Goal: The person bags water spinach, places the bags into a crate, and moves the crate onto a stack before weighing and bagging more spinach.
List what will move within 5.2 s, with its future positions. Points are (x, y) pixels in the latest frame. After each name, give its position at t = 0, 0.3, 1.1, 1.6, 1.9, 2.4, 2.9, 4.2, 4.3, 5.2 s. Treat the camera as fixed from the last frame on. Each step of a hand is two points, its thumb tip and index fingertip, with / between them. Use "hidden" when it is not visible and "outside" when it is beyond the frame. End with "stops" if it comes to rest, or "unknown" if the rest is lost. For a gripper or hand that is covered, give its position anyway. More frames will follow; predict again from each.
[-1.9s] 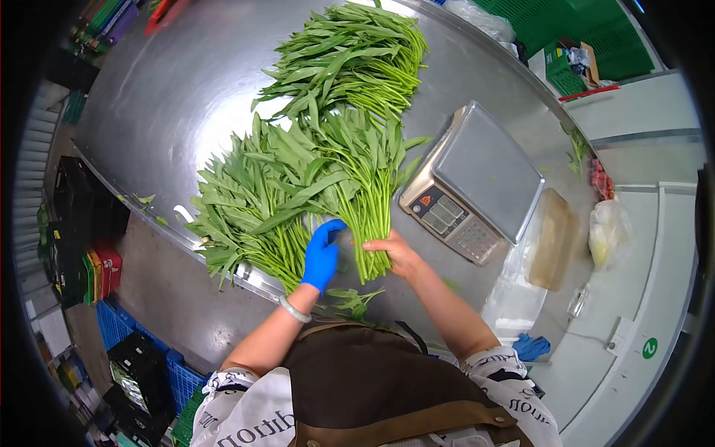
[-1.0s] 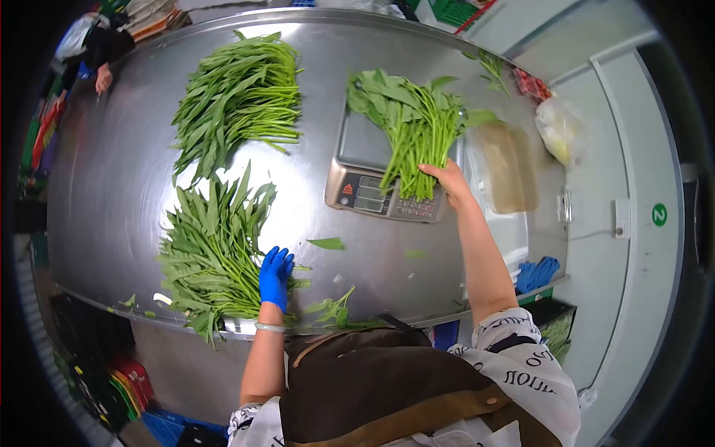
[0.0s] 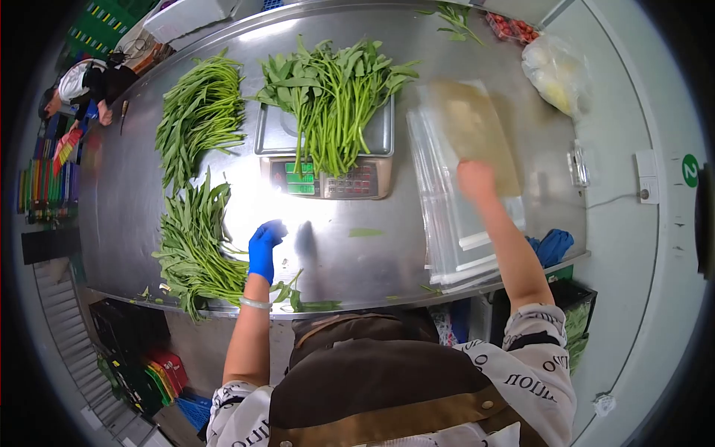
bunch of water spinach: (331, 101) (331, 101) (331, 101) (331, 101) (331, 101) (331, 101) (336, 99) (472, 178) (472, 178) (465, 250)
sprig of water spinach: hidden hidden hidden (210, 214) (285, 50) hidden hidden hidden hidden hidden
tan translucent plastic sheet: (475, 140) (462, 178) (457, 186) (457, 186) (457, 186) (457, 186) (457, 186) (457, 186) (475, 223) (440, 245)
left hand: (274, 228)/(280, 220) (274, 178)/(281, 171) (221, 256)/(216, 259) (230, 251)/(233, 245) (236, 247)/(241, 242) (247, 187)/(255, 184) (305, 104)/(314, 116) (416, 198)/(413, 197) (421, 197)/(419, 196) (407, 268)/(417, 244)
right hand: (463, 173)/(464, 175) (408, 226)/(415, 214) (241, 258)/(238, 249) (241, 236)/(244, 236) (293, 128)/(293, 129) (374, 138)/(387, 129) (333, 107)/(353, 109) (507, 225)/(508, 217) (510, 219)/(509, 214) (429, 272)/(427, 245)

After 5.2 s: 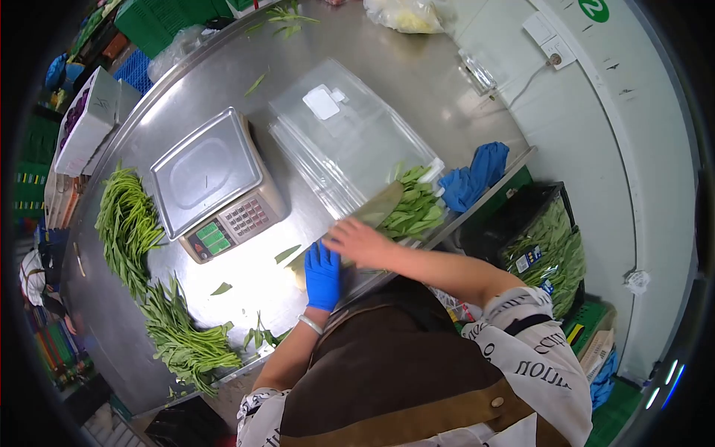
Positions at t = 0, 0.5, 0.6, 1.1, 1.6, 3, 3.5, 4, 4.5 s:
bunch of water spinach: (380, 221) (444, 183) (474, 200) (461, 268) (426, 249) (374, 296) (354, 300) (366, 283) (348, 271)
tan translucent plastic sheet: (355, 229) (433, 176) (468, 195) (448, 268) (407, 244) (346, 264) (344, 264) (380, 224) (538, 142)
clear plastic bag with label: (352, 136) (352, 136) (352, 136) (383, 146) (403, 166) (359, 274) (360, 340) (368, 307) (335, 336)
left hand: (337, 266)/(331, 241) (366, 215)/(362, 199) (389, 202)/(385, 189) (388, 193)/(387, 191) (421, 216)/(424, 209) (319, 302)/(336, 300) (269, 319)/(290, 314) (304, 311)/(324, 323) (289, 313)/(336, 335)
right hand: (353, 261)/(332, 239) (439, 191)/(442, 147) (480, 203)/(474, 166) (470, 265)/(454, 248) (421, 209)/(406, 216) (407, 268)/(415, 254) (420, 277)/(437, 290) (441, 283)/(460, 277) unknown

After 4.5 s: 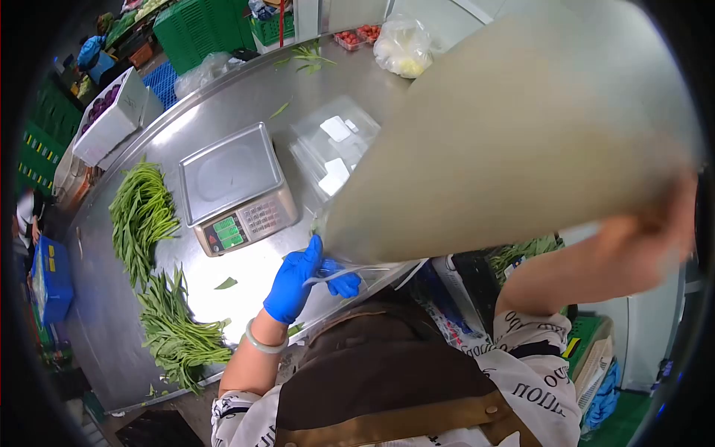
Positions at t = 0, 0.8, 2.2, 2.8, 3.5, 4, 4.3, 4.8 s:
bunch of water spinach: (360, 222) (340, 221) (357, 282) (361, 287) (355, 281) (365, 272) (410, 260) (542, 284)
tan translucent plastic sheet: (508, 151) (324, 119) stops
clear plastic bag with label: (349, 251) (340, 221) (362, 289) (365, 293) (357, 282) (364, 272) (410, 260) (544, 285)
left hand: (312, 238)/(344, 279) (256, 224)/(304, 244) (346, 353)/(351, 347) (342, 353)/(347, 346) (331, 320)/(334, 324) (273, 268)/(285, 272) (358, 259)/(371, 243) (532, 275)/(531, 275)
right hand: (609, 224)/(621, 174) (384, 169)/(380, 161) (446, 354)/(442, 351) (410, 328)/(410, 325) (399, 324)/(396, 307) (433, 280)/(440, 269) (500, 273)/(512, 262) (531, 332)/(537, 314)

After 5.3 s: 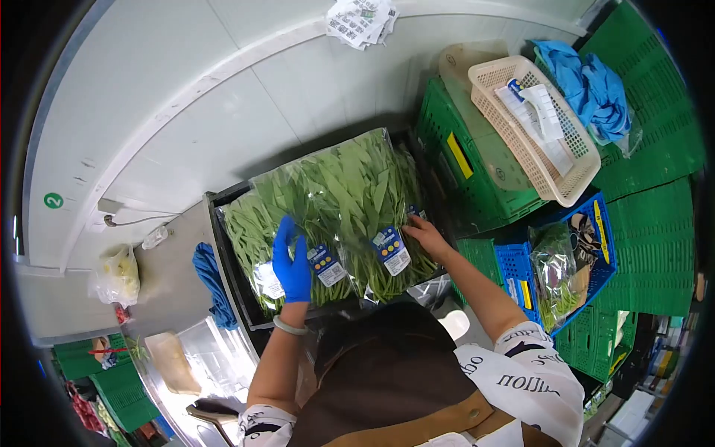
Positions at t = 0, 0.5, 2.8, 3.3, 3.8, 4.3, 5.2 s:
bunch of water spinach: (363, 212) (372, 203) (414, 329) (481, 434) outside outside (578, 446)
clear plastic bag with label: (363, 212) (372, 203) (414, 329) (481, 434) outside outside (578, 446)
black crate of bagged spinach: (330, 229) (330, 229) (395, 317) (472, 417) (513, 444) outside (582, 429)
left hand: (305, 237)/(290, 218) (342, 193)/(333, 161) (294, 259)/(284, 254) (459, 395)/(455, 376) (564, 406)/(557, 405) (600, 413)/(598, 412) (615, 399)/(614, 399)
right hand: (403, 229)/(404, 218) (372, 276)/(362, 244) (476, 339)/(478, 336) outside outside outside outside

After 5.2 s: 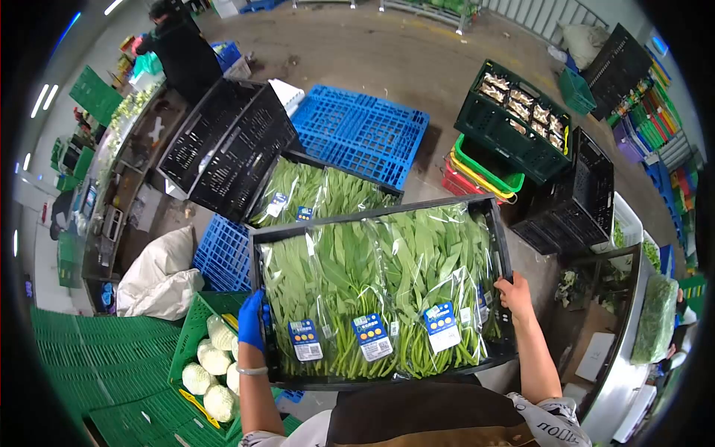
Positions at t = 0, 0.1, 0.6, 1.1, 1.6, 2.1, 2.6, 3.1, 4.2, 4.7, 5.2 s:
bunch of water spinach: (427, 291) (419, 279) (340, 212) (325, 211) (322, 218) (331, 217) (329, 221) (322, 215) (329, 213) stops
clear plastic bag with label: (427, 291) (419, 279) (340, 212) (325, 211) (322, 218) (331, 217) (329, 221) (322, 215) (329, 213) stops
black crate of bagged spinach: (380, 293) (371, 283) (317, 201) (326, 205) (321, 205) (327, 207) (327, 211) (324, 209) (335, 217) stops
left hand: (260, 294)/(263, 298) (252, 270)/(259, 274) (224, 168)/(224, 178) (223, 155)/(225, 168) (221, 159)/(221, 167) (221, 169)/(226, 177) (221, 165)/(221, 170) (219, 158)/(223, 157) (276, 246)/(277, 246) (287, 276)/(280, 262) (435, 299)/(429, 298)
right hand: (498, 283)/(502, 282) (488, 278)/(492, 276) (392, 244)/(402, 246) (371, 241)/(385, 246) (369, 249)/(380, 247) (384, 241)/(394, 242) (383, 242)/(391, 243) (382, 242)/(391, 243) (418, 357)/(418, 351) (478, 391)/(476, 386) (506, 390)/(503, 388)

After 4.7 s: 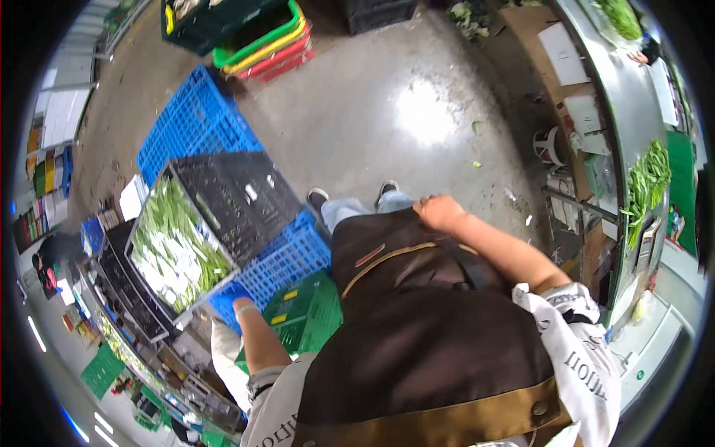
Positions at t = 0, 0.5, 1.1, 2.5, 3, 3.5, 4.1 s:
empty black plastic crate: hidden outside outside (632, 289) (621, 356) (610, 382) (576, 391)
left hand: (233, 287)/(223, 284) (302, 185)/(303, 187) outside (639, 248)/(639, 243) (643, 308)/(640, 313) (629, 357)/(630, 356) (610, 351)/(610, 353)
right hand: (425, 215)/(422, 210) (468, 179)/(465, 177) (532, 118)/(531, 119) (561, 278)/(560, 282) (591, 335)/(590, 341) (585, 365)/(585, 371) (572, 375)/(572, 379)

